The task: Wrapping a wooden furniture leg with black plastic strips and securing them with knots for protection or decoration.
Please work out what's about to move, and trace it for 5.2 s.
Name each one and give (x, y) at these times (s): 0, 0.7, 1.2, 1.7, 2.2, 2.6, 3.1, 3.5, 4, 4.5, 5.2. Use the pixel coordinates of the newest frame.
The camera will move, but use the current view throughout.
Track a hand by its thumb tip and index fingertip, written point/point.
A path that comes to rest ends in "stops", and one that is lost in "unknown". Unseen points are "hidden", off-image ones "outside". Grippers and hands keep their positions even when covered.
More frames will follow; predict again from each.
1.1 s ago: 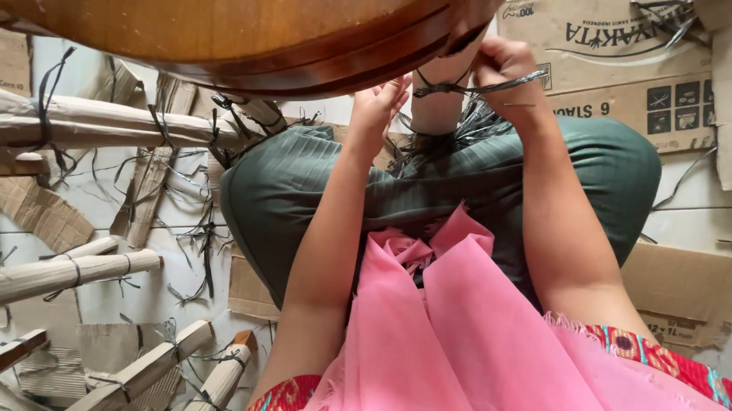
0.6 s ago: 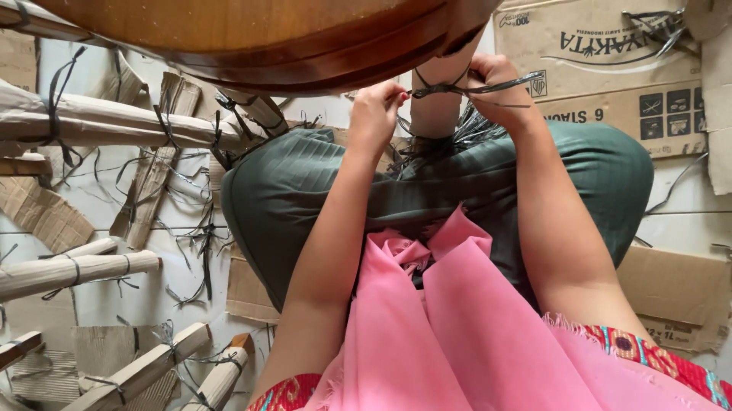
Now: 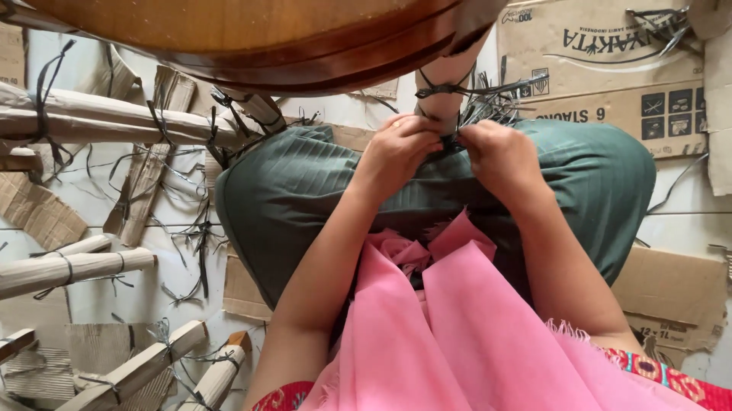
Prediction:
black plastic strip: (450, 137) (447, 127) (443, 131) (446, 130) (442, 126) (442, 129) (444, 121) (442, 124) (442, 127) (435, 138) (438, 115)
left hand: (441, 143)/(439, 141) (440, 136)/(450, 137) (435, 142)/(445, 139) (440, 138)/(445, 139) (435, 133)/(438, 133) (437, 135)/(433, 132) (426, 126)/(425, 125) (427, 126)/(425, 123) (438, 142)/(434, 141) (422, 136)/(414, 138) (389, 104)/(389, 112)
right hand: (465, 138)/(463, 143) (455, 129)/(458, 135) (444, 146)/(448, 130) (458, 138)/(454, 130) (442, 134)/(444, 123) (452, 139)/(449, 128) (451, 151)/(448, 141) (463, 135)/(454, 130) (452, 138)/(442, 132) (447, 126)/(441, 145) (486, 97)/(476, 127)

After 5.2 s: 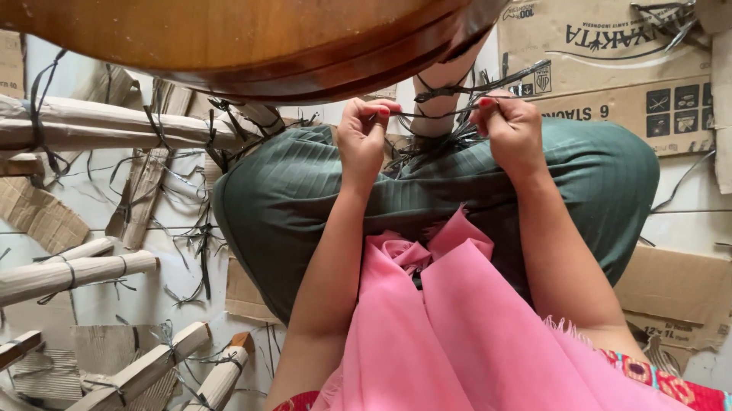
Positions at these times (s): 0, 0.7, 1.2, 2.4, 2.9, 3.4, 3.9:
left hand: (385, 106)/(385, 114) (430, 127)/(429, 125) (434, 127)/(431, 122) (429, 127)/(425, 124) (437, 132)/(430, 128) (428, 133)/(426, 122) (431, 131)/(428, 126)
right hand: (484, 97)/(474, 127) (455, 121)/(455, 120) (443, 133)/(448, 129) (437, 128)/(443, 133) (435, 130)/(438, 129) (437, 128)/(437, 131) (436, 129)/(433, 134)

